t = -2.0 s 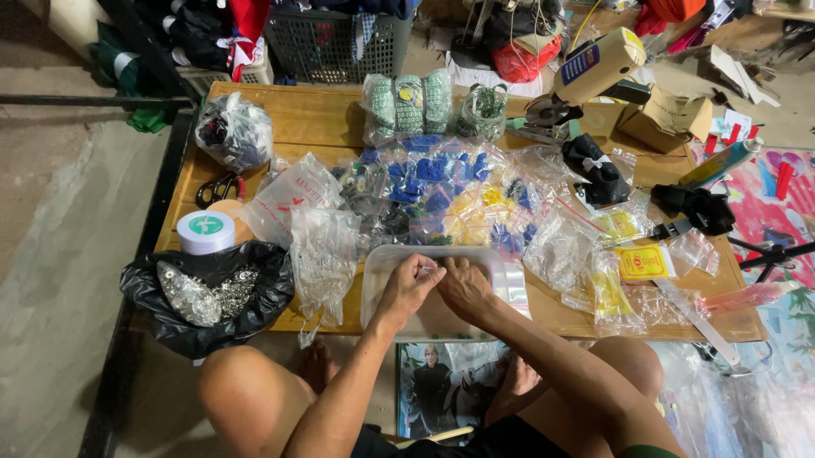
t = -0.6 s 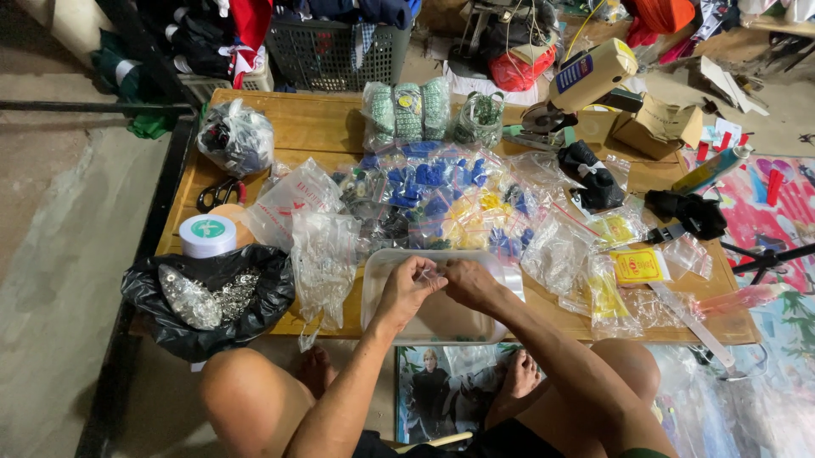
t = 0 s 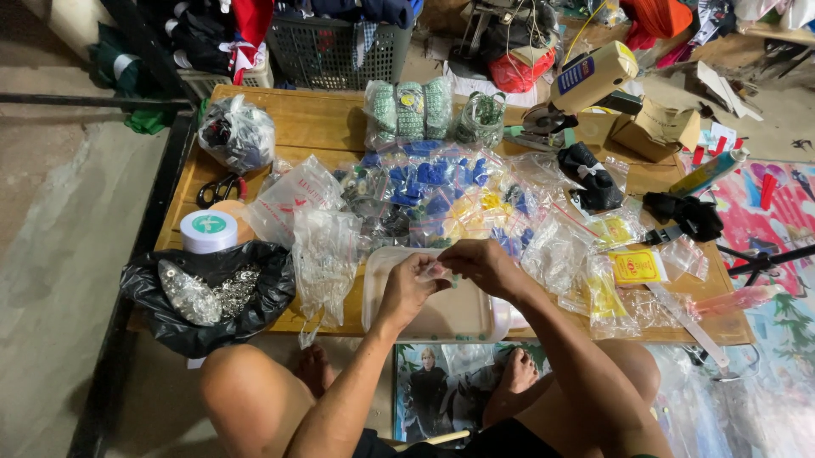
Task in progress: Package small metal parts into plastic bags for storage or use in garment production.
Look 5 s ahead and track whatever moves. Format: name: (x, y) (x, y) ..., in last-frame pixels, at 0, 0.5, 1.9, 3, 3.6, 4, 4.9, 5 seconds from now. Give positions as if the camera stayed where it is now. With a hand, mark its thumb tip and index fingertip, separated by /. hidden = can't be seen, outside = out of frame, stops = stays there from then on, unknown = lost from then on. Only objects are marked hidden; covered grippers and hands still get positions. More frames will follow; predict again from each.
left hand: (459, 286)/(444, 265) (449, 275)/(433, 260) (456, 286)/(441, 263) (446, 290)/(444, 278) (449, 291)/(446, 279) (445, 291)/(438, 276) (446, 273)/(433, 256) (449, 266)/(438, 247)
right hand: (444, 263)/(435, 258) (458, 290)/(458, 292) (443, 266)/(439, 263) (438, 281)/(430, 280) (446, 271)/(439, 265) (473, 279)/(471, 285) (437, 272)/(436, 268) (438, 266)/(440, 271)

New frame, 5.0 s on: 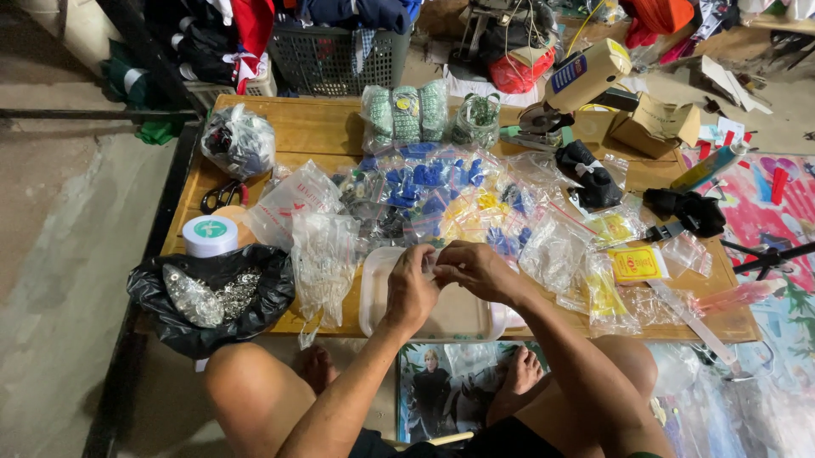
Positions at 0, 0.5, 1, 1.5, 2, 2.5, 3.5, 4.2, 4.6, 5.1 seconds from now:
small clear zip bag: (430, 267) (423, 263) (420, 269) (418, 271) (437, 214) (437, 210) hidden hidden hidden hidden
crumpled clear plastic bag: (325, 266) (325, 266) (325, 266) (325, 266) (332, 271) (325, 260) (406, 338) (349, 392) (347, 380) (342, 388)
clear bag with red print: (293, 206) (293, 206) (293, 206) (293, 206) (290, 208) (303, 201) (401, 300) (335, 366) (335, 348) (346, 363)
left hand: (446, 270)/(434, 250) (425, 263)/(429, 266) (421, 264)/(421, 269) (418, 250)/(416, 259) (322, 252)/(317, 217) (304, 227)/(306, 229) (374, 248)/(373, 244) (374, 250)/(370, 245) (372, 266)/(358, 274) (366, 268)/(357, 274)
right hand: (433, 270)/(437, 275) (434, 265)/(432, 263) (427, 269)/(427, 264) (423, 266)/(427, 262) (446, 180)/(448, 183) (449, 195)/(455, 178) (404, 297)/(402, 287) (369, 380)/(348, 377) (350, 372)/(352, 374) (360, 393)/(363, 398)

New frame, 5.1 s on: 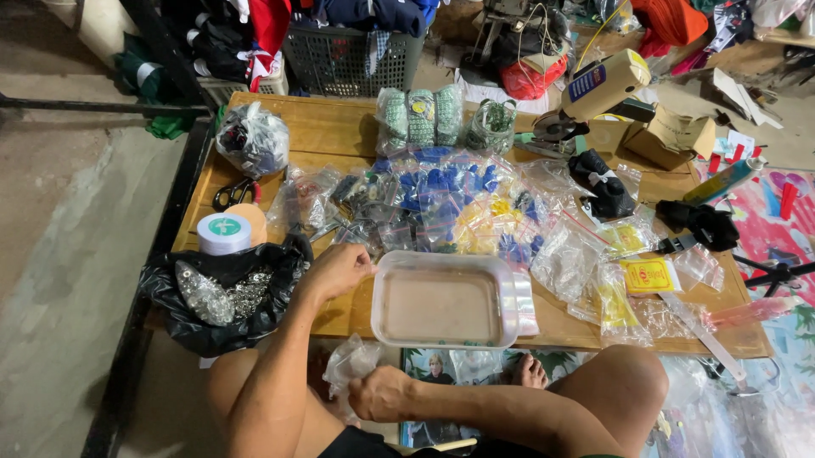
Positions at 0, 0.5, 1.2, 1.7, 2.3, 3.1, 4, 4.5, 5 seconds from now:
crumpled clear plastic bag: (348, 388) (361, 378) (378, 365) stops
clear bag with red print: (353, 363) (366, 359) (383, 356) stops
black plastic bag: (224, 295) (224, 295) (224, 295) (222, 296) (237, 290) (243, 290) (259, 297) (251, 294) (251, 294)
white spool with green label: (224, 234) (224, 234) (224, 234) (224, 234) (224, 234) (224, 234) (224, 234) (240, 232) (270, 198)
peach tape roll: (250, 219) (250, 219) (250, 219) (250, 219) (250, 219) (250, 219) (250, 219) (250, 219) (225, 193)
loose silver eyelets: (250, 291) (250, 291) (250, 291) (250, 291) hidden hidden (278, 290) stops
left hand: (377, 268)/(367, 274) (377, 266)/(369, 271) (393, 274)/(392, 238) (364, 265)/(349, 268) (320, 253)/(305, 272) (293, 290)/(290, 249) (280, 293)/(256, 260) (269, 243)/(211, 206) (297, 214)/(246, 181)
right hand: (365, 393)/(368, 399) (377, 371)/(362, 358) (431, 288)/(422, 272) (452, 277)/(436, 258) (451, 273)/(436, 259) (458, 259)/(452, 256) stops

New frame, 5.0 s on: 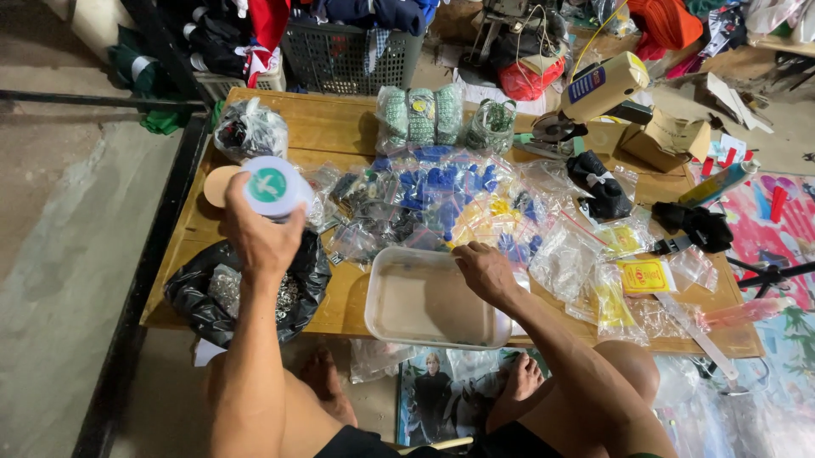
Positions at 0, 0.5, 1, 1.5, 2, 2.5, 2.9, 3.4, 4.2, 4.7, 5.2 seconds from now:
black plastic bag: (247, 286) (247, 286) (247, 286) (256, 289) (324, 273) (333, 270) stops
white spool with green label: (273, 190) (330, 219) (316, 200) stops
clear packet of metal parts: (228, 290) (228, 290) (228, 290) (228, 290) (228, 290) (228, 290) (228, 290) (228, 290) (228, 290) (228, 290) (318, 292)
loose silver eyelets: (288, 295) (288, 295) hidden hidden hidden hidden (331, 263) (325, 262) (329, 255) stops
left hand: (296, 208)/(246, 174) (337, 238)/(303, 198) (318, 224)/(270, 183) (298, 280)/(295, 242) (334, 245)/(344, 226) (331, 253)/(321, 254) (309, 279)/(319, 276) (303, 271)/(312, 272) (294, 271)/(302, 282) (294, 270)/(313, 261) (321, 254)/(315, 257)
right hand: (458, 261)/(454, 257) (457, 264)/(455, 256) (457, 267)/(454, 256) (456, 265)/(452, 254) (456, 264)/(453, 258) (441, 263)/(436, 249) (369, 282)/(366, 276) (344, 264)/(336, 261) (334, 283)/(326, 288) (338, 279)/(335, 287) (329, 288)/(332, 283)

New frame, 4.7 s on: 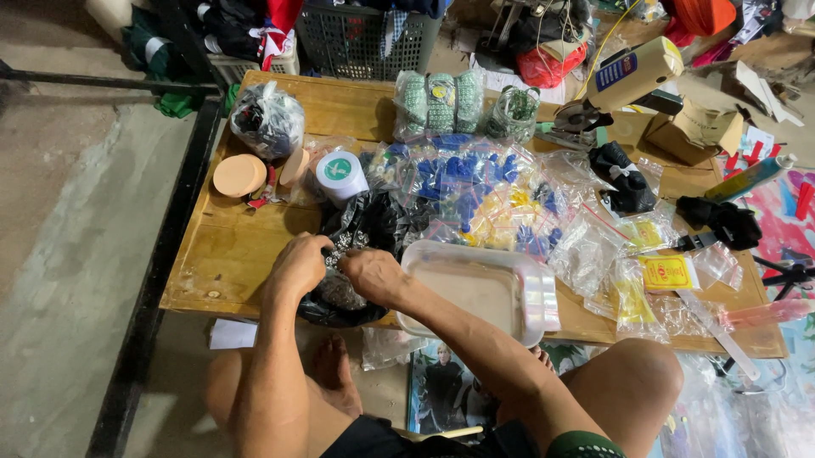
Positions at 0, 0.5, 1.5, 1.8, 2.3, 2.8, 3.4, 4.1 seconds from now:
black plastic bag: (358, 257) (356, 258) (350, 275) (355, 265) (346, 260) (352, 261) (346, 247) (458, 260)
clear packet of metal parts: (340, 290) (337, 280) (345, 221) (308, 213) (270, 235) (268, 250) stops
loose silver eyelets: (346, 243) (351, 244) (347, 277) (347, 277) (347, 277) (348, 274) (343, 258) (459, 271)
left hand: (313, 257)/(331, 248) (340, 241)/(333, 244) (363, 224)/(328, 194) (311, 207)/(270, 187) (270, 232)/(233, 224) (335, 270)/(309, 241) (295, 232)/(302, 228) (423, 231)/(429, 226)
right hand: (354, 267)/(351, 275) (345, 275)/(348, 271) (371, 240)/(370, 233) (373, 261)/(372, 254) (360, 299)/(362, 286) (382, 261)/(379, 219) (383, 237)/(370, 206) (508, 249)/(490, 231)

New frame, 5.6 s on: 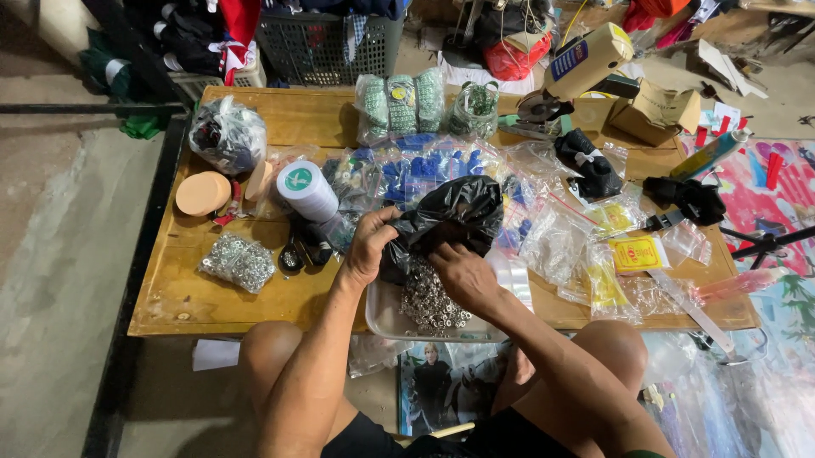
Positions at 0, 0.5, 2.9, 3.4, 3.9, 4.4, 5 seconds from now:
black plastic bag: (443, 226) (458, 233) (467, 254) (454, 228) (458, 222) (458, 236) (431, 217)
left hand: (398, 231)/(404, 230) (403, 271)/(422, 248) (401, 251)/(415, 247) (394, 259)/(396, 261) (381, 252)/(374, 271) (379, 273)/(385, 264) (366, 242)/(364, 219)
right hand: (444, 269)/(437, 266) (441, 280)/(437, 284) (451, 296)/(443, 294) (452, 286)/(451, 279) (473, 257)/(474, 252) (469, 259)/(472, 256) (476, 252)/(477, 253)

